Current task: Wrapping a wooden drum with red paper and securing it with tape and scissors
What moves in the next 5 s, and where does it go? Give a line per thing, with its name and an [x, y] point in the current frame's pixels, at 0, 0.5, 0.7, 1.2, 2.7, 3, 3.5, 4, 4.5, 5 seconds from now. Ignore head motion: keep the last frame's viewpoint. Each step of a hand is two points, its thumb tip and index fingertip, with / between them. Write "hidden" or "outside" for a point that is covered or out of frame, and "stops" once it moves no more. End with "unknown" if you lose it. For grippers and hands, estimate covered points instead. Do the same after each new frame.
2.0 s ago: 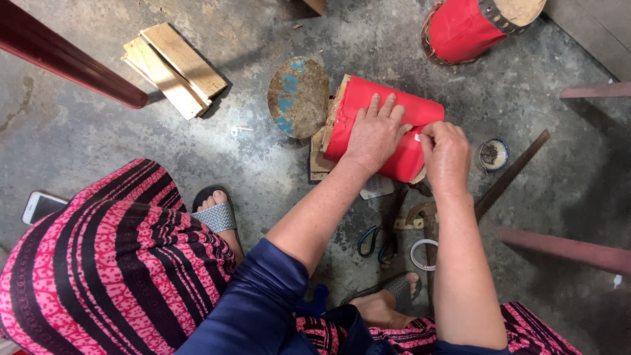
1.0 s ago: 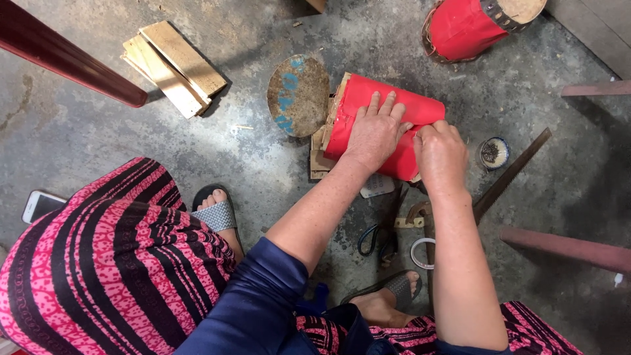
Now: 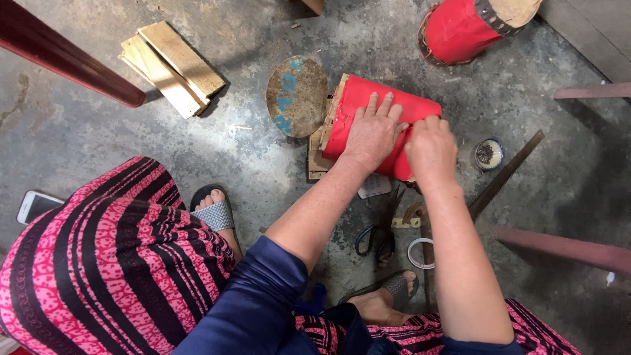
right hand: [412, 147]/[420, 133] [425, 145]/[420, 133] [424, 144]/[419, 135] [425, 146]/[419, 136] [424, 146]/[418, 135] [425, 146]/[420, 139] [422, 143]/[424, 133] [418, 139]/[428, 133] stops

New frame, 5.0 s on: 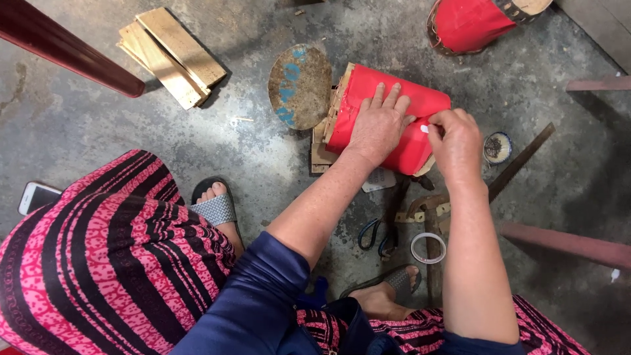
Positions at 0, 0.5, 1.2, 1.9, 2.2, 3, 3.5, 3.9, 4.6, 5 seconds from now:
wooden drum wrapped in loose red paper: [386, 119] [386, 120] [385, 120] [384, 119] [384, 117] [384, 118] [381, 123] [392, 133] [401, 131] [397, 127]
left hand: [413, 117]/[402, 104] [413, 117]/[401, 104] [409, 118]/[402, 104] [412, 117]/[400, 104] [411, 117]/[401, 103] [405, 116]/[394, 104] [398, 117]/[388, 109] [409, 148]/[407, 138] [459, 181]/[427, 145] [460, 183]/[425, 146]
right hand: [430, 130]/[433, 124] [424, 133]/[428, 133] [419, 124]/[424, 121] [425, 137]/[429, 132] [421, 134]/[426, 130] [437, 123]/[453, 104] [417, 130]/[418, 107] [415, 124]/[420, 117] stops

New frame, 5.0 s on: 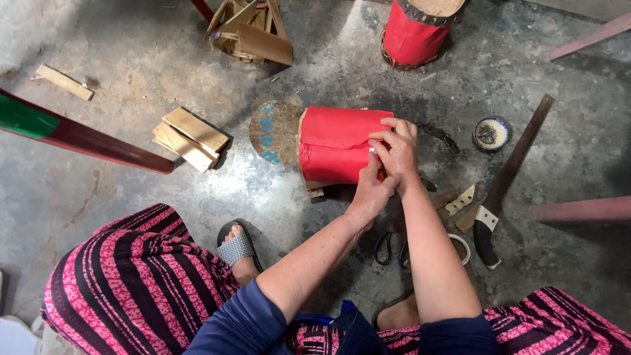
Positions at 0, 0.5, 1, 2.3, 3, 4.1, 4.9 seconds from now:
left hand: [406, 176]/[378, 154] [402, 180]/[376, 156] [399, 181]/[379, 157] [359, 161]/[367, 139] [366, 156]/[356, 138] [360, 149]/[351, 144] [358, 145]/[350, 140]
right hand: [369, 141]/[370, 136] [371, 143]/[372, 137] [372, 143]/[372, 137] [380, 140]/[371, 135] [388, 155]/[384, 149] [375, 163]/[378, 153] [375, 159]/[380, 155]

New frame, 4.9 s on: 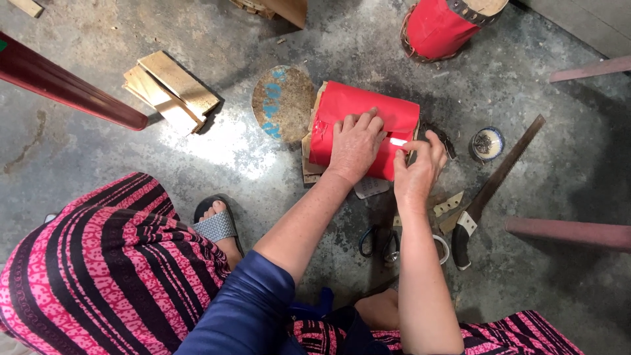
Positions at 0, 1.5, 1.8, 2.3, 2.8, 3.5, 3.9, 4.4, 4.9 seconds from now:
left hand: [384, 134]/[376, 127] [385, 134]/[378, 127] [385, 134]/[378, 127] [386, 134]/[378, 126] [397, 154]/[395, 147] [404, 151]/[402, 143] [395, 142]/[393, 140] [393, 151]/[397, 145] [394, 151]/[400, 146]
right hand: [397, 152]/[406, 149] [399, 152]/[406, 148] [398, 153]/[407, 144] [410, 138]/[409, 121] [407, 132]/[411, 126] stops

